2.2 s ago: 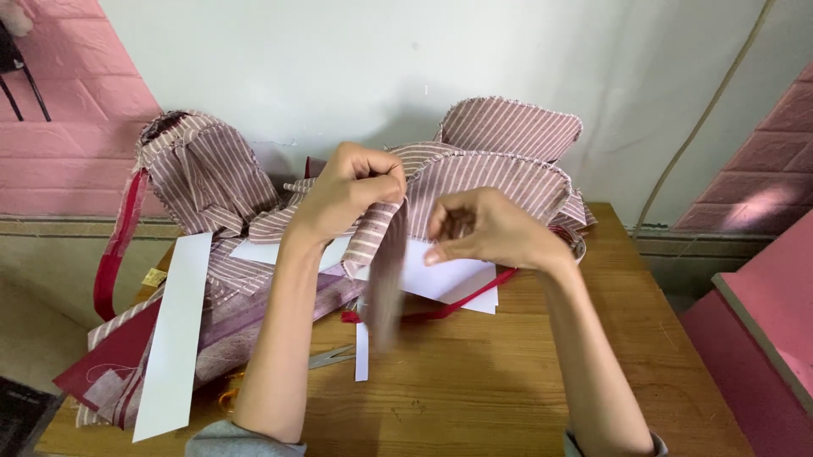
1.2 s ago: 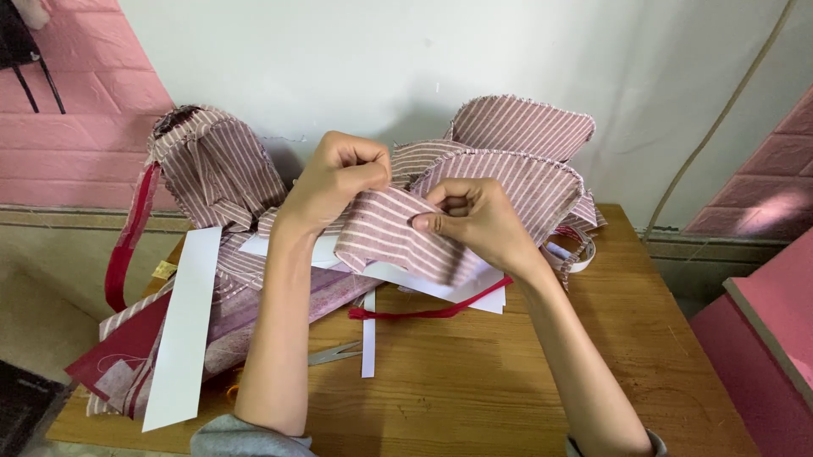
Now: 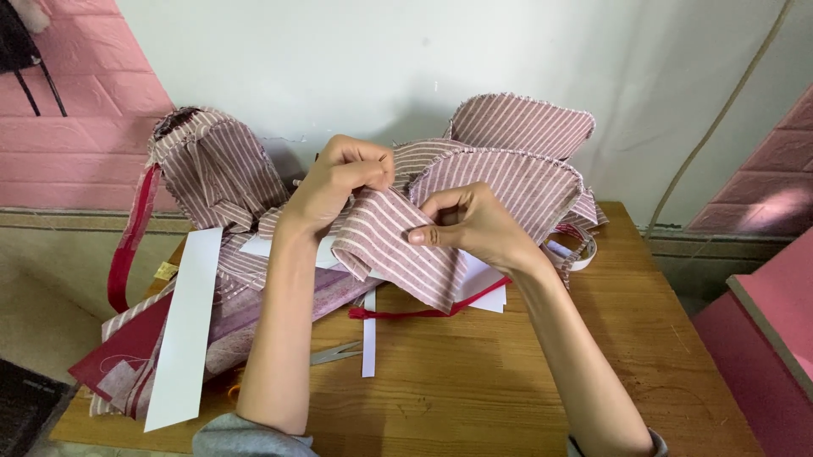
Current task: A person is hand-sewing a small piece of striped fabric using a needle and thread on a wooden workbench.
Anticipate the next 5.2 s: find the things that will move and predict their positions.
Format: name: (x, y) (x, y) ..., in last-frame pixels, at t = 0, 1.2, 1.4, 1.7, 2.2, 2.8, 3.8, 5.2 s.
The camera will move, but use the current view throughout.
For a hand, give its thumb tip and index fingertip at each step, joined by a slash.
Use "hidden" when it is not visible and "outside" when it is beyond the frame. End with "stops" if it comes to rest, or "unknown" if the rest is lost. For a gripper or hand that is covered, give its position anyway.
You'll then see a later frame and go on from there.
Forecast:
small striped fabric strip: (396, 246) (426, 256) (438, 267) (442, 257) (449, 212) (451, 212) (446, 217) (450, 234)
left hand: (391, 180)/(365, 187) (391, 162)/(420, 179) (411, 163)/(442, 147) (486, 201)/(500, 195) (443, 171)/(445, 162) (441, 173)/(447, 170) (454, 172)/(420, 155) (445, 173)/(439, 183)
right hand: (405, 242)/(410, 232) (423, 223)/(421, 219) (413, 239)/(412, 233) (427, 200)/(453, 184) (464, 167)/(471, 167) (459, 169)/(466, 169) (466, 171)/(468, 176) (436, 201)/(435, 194)

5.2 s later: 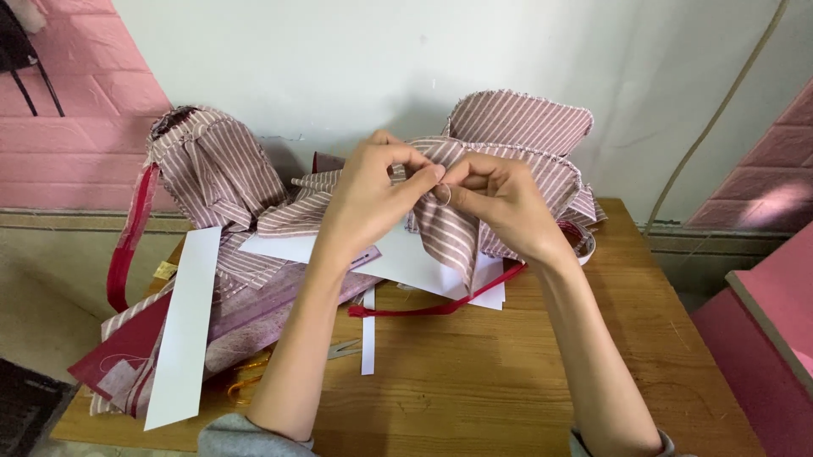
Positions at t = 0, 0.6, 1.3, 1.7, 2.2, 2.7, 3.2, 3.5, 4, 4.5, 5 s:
small striped fabric strip: (447, 231) (459, 252) (424, 260) (440, 234) (457, 209) (454, 213) (446, 222) (441, 229) stops
sewing needle with thread: hidden hidden (404, 119) (449, 146) (450, 166) (448, 169) (450, 169) (447, 170) hidden hidden hidden
left hand: (442, 170)/(437, 181) (438, 175)/(429, 193) (399, 124)/(409, 135) (452, 176)/(464, 162) (447, 177)/(452, 167) (429, 180)/(449, 167) (439, 173)/(432, 150) (451, 159)/(450, 164) (443, 165)/(458, 171) (436, 165)/(455, 176) (429, 164)/(450, 178)
right hand: (433, 198)/(432, 191) (436, 214)/(428, 209) (429, 235)/(437, 238) (461, 170)/(456, 179) (472, 165)/(480, 170) (472, 170)/(480, 175) (457, 177)/(465, 181) (444, 189)/(453, 188) (459, 189)/(467, 189) (459, 191)/(463, 193) (458, 191)/(462, 195)

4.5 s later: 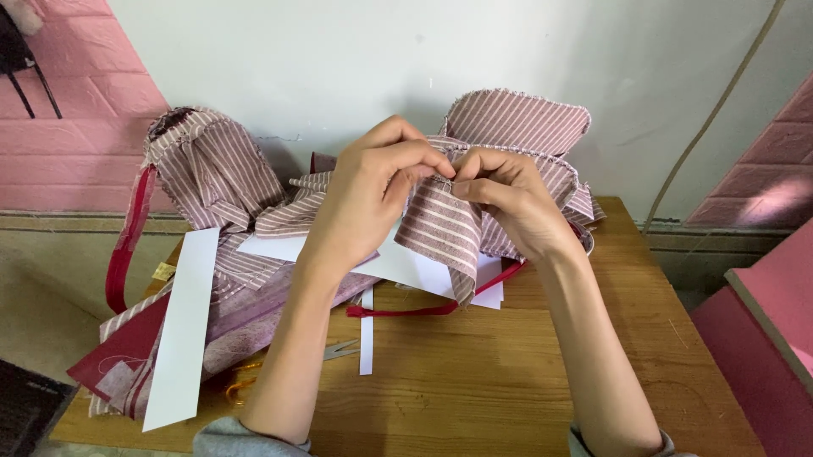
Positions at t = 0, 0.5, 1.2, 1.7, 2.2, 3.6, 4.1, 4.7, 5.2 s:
small striped fabric strip: (441, 228) (440, 229) (445, 227) (448, 234) (442, 230) (461, 204) (461, 214) (439, 232) (448, 233)
left hand: (433, 164)/(451, 176) (425, 163)/(446, 177) (444, 165)/(463, 164) (446, 172)/(451, 178) (438, 139)/(449, 146) (441, 161)/(450, 153) (459, 159)/(461, 152) (441, 134)/(450, 151) (432, 153)/(456, 163)
right hand: (456, 191)/(460, 193) (456, 191)/(459, 194) (462, 186)/(468, 190) (451, 185)/(462, 189) (446, 189)/(452, 193) (474, 159)/(482, 166) (470, 169)/(476, 174) (434, 198)/(440, 193) (467, 193)/(470, 196)

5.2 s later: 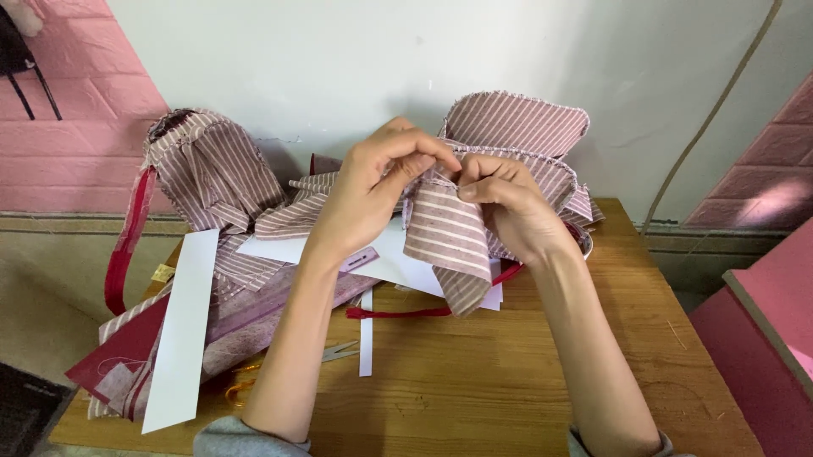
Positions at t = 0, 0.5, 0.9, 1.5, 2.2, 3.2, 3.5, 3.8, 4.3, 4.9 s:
small striped fabric strip: (447, 235) (472, 235) hidden outside outside stops
orange-handled scissors: (248, 378) (248, 378) (248, 378) (248, 378) (270, 388) (309, 426) (362, 423) (368, 416) (370, 409) (376, 392)
sewing needle with thread: hidden (436, 158) (396, 117) (409, 246) (417, 325) (421, 314) stops
left hand: (431, 155)/(455, 165) (425, 160)/(440, 153) (387, 119)/(402, 115) (436, 325)/(447, 306) (232, 418)/(243, 382) (298, 435)/(300, 429) (341, 425)/(318, 435) (345, 416)/(329, 430) (349, 416)/(327, 433) (350, 404)/(332, 419)
right hand: (466, 194)/(469, 198) (464, 193)/(471, 200) (457, 210)/(465, 212) (455, 375)/(463, 354) (418, 308)/(409, 314) (428, 307)/(423, 276) (428, 309)/(419, 277) (426, 310)/(415, 279) stops

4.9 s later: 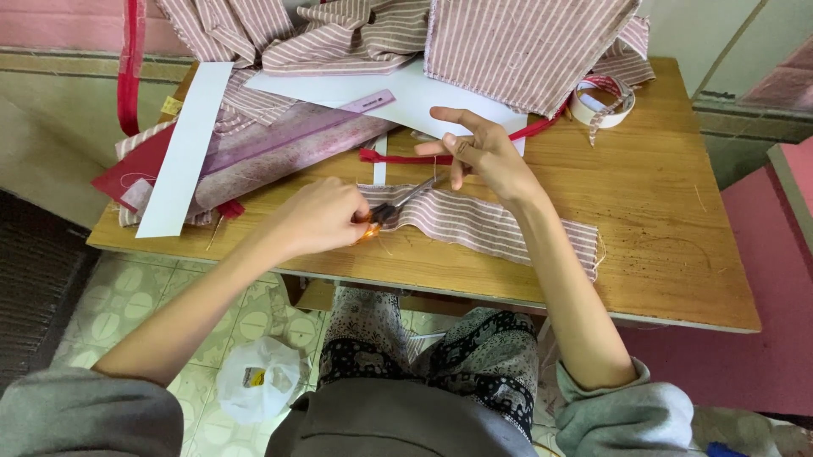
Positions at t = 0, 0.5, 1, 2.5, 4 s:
orange-handled scissors: (387, 211) (295, 201) (293, 195) stops
sewing needle with thread: (437, 151) (438, 153) (436, 159) (415, 181) hidden
left hand: (362, 234)/(345, 244) (282, 232)/(274, 226) (212, 152)/(266, 137) (406, 193)/(411, 183) (446, 165)/(449, 164)
right hand: (445, 139)/(431, 113) (447, 139)/(432, 119) (445, 146)/(428, 128) (427, 171)/(414, 144) (438, 184)/(447, 127)

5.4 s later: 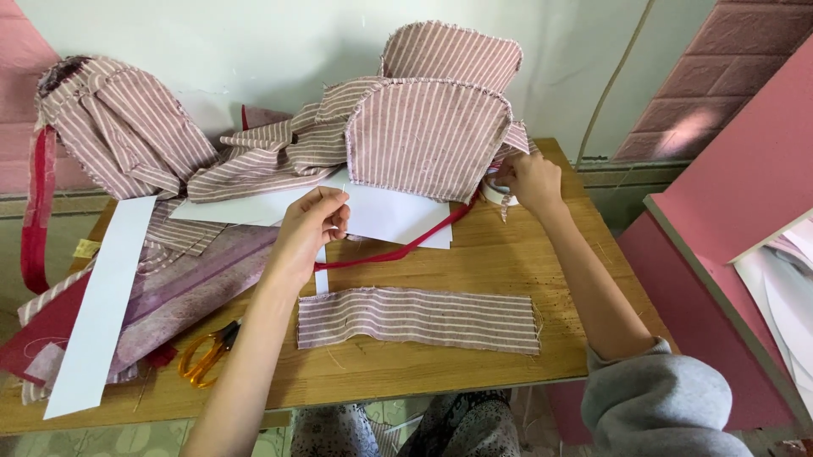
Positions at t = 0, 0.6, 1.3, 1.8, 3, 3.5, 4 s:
sewing needle with thread: (347, 190) (371, 206) (413, 241) stops
left hand: (345, 195)/(346, 201) (370, 212)/(372, 217) (412, 244)/(412, 237) (412, 251)/(412, 241) stops
right hand: (500, 180)/(499, 176) (534, 186)/(524, 183) (423, 232)/(419, 236) (423, 236)/(417, 238) stops

